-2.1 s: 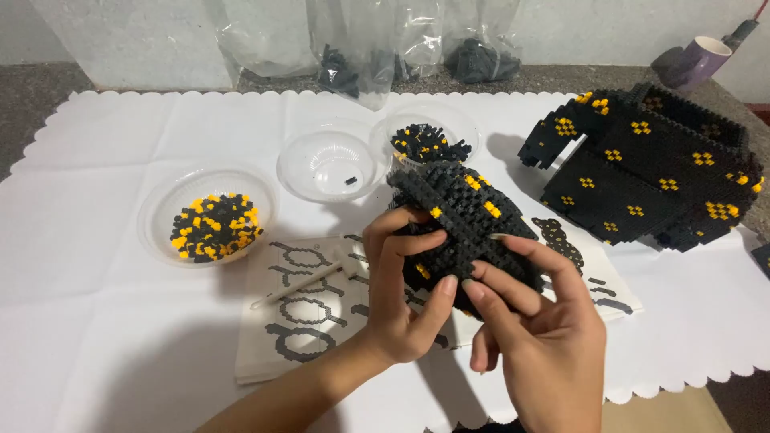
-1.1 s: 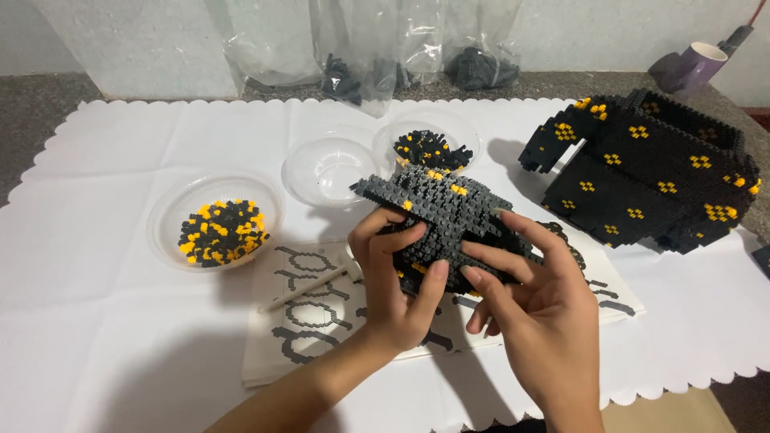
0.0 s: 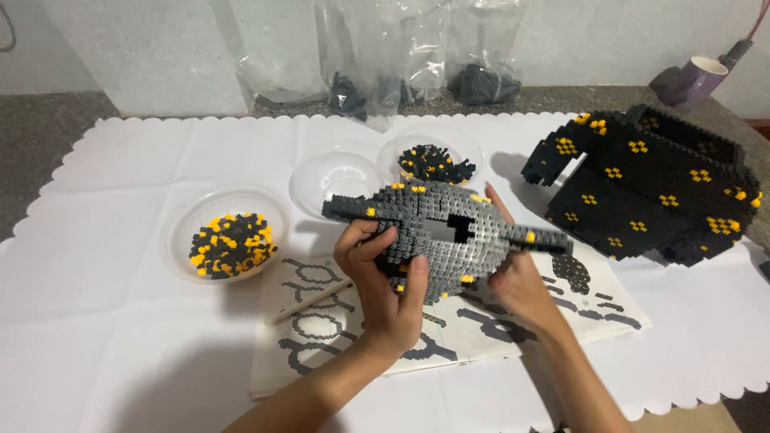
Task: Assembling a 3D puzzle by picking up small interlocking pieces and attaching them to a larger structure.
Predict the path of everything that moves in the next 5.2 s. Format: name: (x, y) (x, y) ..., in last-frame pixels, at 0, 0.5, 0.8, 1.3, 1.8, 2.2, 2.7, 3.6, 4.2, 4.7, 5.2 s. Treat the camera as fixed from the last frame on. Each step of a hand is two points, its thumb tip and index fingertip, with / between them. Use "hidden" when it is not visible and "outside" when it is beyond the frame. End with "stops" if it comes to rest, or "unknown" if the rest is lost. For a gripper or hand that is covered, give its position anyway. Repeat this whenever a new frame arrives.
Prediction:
black and yellow brick head with ears: (443, 238) (462, 240) (473, 238) (463, 237) (484, 234) (491, 228) (490, 224) (495, 228) (491, 224) stops
left hand: (424, 261)/(396, 236) (433, 283)/(407, 254) (433, 270)/(420, 247) (352, 210)/(368, 191) (383, 226)/(389, 199) (395, 234)/(402, 204) (402, 237)/(410, 203) (400, 228)/(387, 211) (396, 227)/(391, 202) (384, 222)/(390, 198) (380, 224)/(389, 197)
right hand: (489, 275)/(491, 200) (469, 307)/(513, 203) (483, 301)/(519, 200) (469, 297)/(516, 194) (506, 283)/(526, 195) (514, 286)/(561, 178) (505, 278)/(555, 177) (522, 287)/(541, 185) (526, 279)/(541, 185) stops

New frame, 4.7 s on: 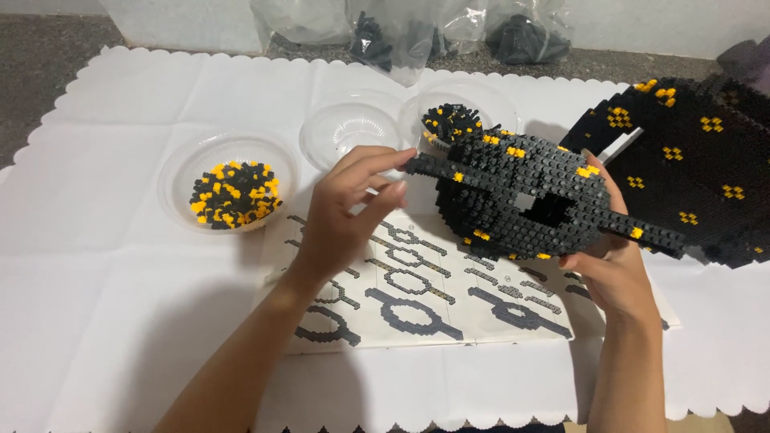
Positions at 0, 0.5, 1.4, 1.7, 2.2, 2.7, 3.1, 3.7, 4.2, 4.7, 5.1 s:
left hand: (401, 185)/(411, 157) (396, 187)/(411, 156) (406, 191)/(418, 169) (404, 188)/(413, 203) (404, 195)/(411, 159) stops
right hand: (557, 261)/(588, 159) (555, 260)/(589, 160) (635, 243)/(634, 210) (636, 248)/(634, 222) stops

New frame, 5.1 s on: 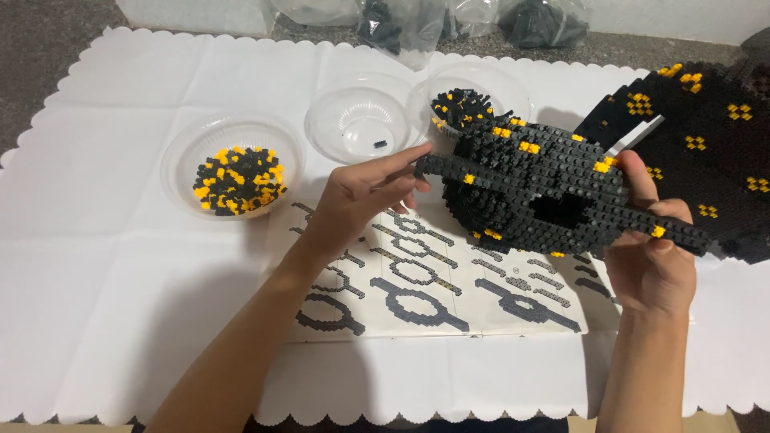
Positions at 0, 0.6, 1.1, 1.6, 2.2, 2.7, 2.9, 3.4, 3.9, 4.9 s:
left hand: (410, 183)/(426, 148) (409, 184)/(426, 150) (419, 155)/(432, 128) (526, 193)/(535, 179) (492, 202)/(513, 176) (472, 195)/(493, 176) (479, 197)/(496, 179) (495, 186)/(501, 174) (494, 189)/(500, 176) (487, 186)/(497, 179)
right hand: (662, 242)/(658, 214) (662, 244)/(657, 215) (660, 245)/(662, 223) (664, 241)/(663, 214) (665, 239)/(661, 214) (662, 237)/(658, 214) (662, 238)/(657, 214) (698, 287)/(718, 217) (545, 207)/(570, 211) (522, 207)/(579, 189)

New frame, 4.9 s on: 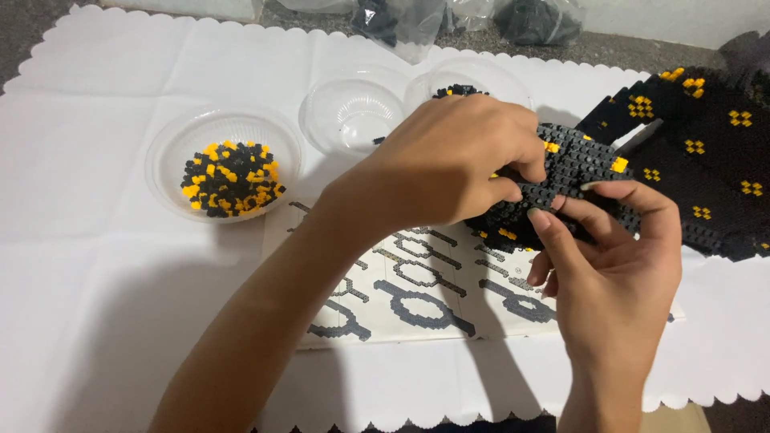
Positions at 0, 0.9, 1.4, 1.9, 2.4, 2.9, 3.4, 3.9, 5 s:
left hand: (508, 192)/(518, 185) (512, 193)/(519, 186) (516, 209)/(523, 202) (511, 210)/(520, 205) (517, 208)/(518, 199) stops
right hand: (544, 214)/(604, 197) (563, 209)/(614, 199) (574, 214)/(620, 205) (568, 216)/(613, 206) (567, 214)/(616, 201) stops

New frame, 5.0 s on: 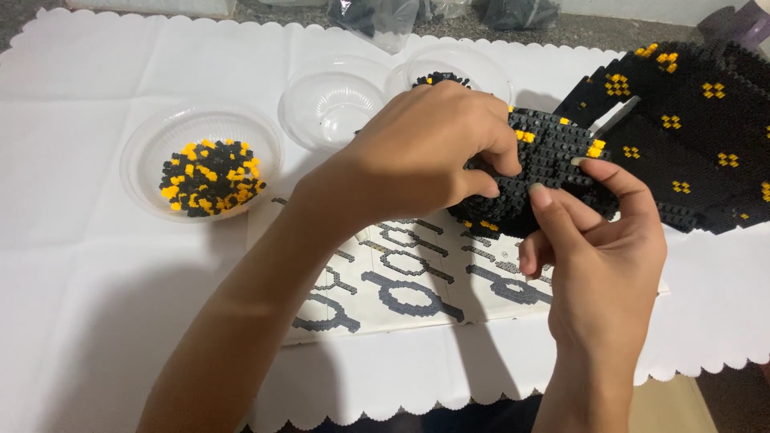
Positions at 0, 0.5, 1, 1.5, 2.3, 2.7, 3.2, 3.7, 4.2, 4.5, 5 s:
black and yellow brick head with ears: (535, 174) (536, 174) (535, 174) (535, 173) (535, 175) (533, 175) (531, 177) (512, 177) (517, 172) (517, 173) (520, 178)
left hand: (491, 188)/(491, 180) (493, 187)/(494, 178) (488, 187)/(491, 179) (491, 188)/(494, 181) (489, 190)/(492, 182) (487, 192)/(499, 178) (456, 181)/(445, 162) (212, 75)/(190, 93) (213, 159)/(236, 149) (216, 158)/(218, 150) (240, 158)/(228, 144)
right hand: (543, 189)/(585, 172) (542, 193)/(583, 173) (543, 190)/(584, 172) (542, 191)/(584, 172) (542, 193)/(585, 172) (540, 193)/(584, 175) (555, 205)/(585, 178) (537, 223)/(569, 180) (535, 214)/(562, 181) (535, 222)/(558, 188) (534, 223)/(556, 190)

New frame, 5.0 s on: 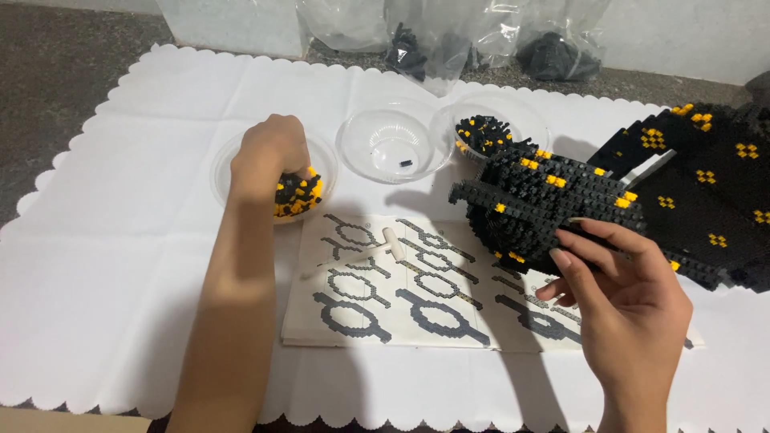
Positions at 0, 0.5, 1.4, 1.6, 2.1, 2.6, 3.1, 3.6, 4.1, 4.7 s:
black and yellow brick head with ears: (551, 214) (559, 213) (587, 204) (595, 207) (593, 205) (565, 206) (562, 205) (567, 213) (588, 216) (583, 216)
tiny black brick: hidden hidden hidden hidden hidden hidden hidden (490, 124) (605, 240) (598, 244)
left hand: (302, 177)/(292, 165) (298, 177)/(304, 176) (570, 202)/(566, 205) (584, 204)/(577, 211) (564, 219)/(583, 208) (274, 137)/(278, 145) (307, 178)/(308, 170) (481, 137)/(492, 120) (593, 237)/(608, 240) (590, 240)/(610, 242)
right hand: (563, 256)/(585, 228) (563, 254)/(585, 226) (570, 244)/(560, 234) (576, 240)/(576, 225) (582, 232)/(613, 220) (560, 235)/(594, 221) (561, 241)/(594, 224) (566, 258)/(604, 236) (597, 259)/(623, 242) (598, 256)/(617, 241)

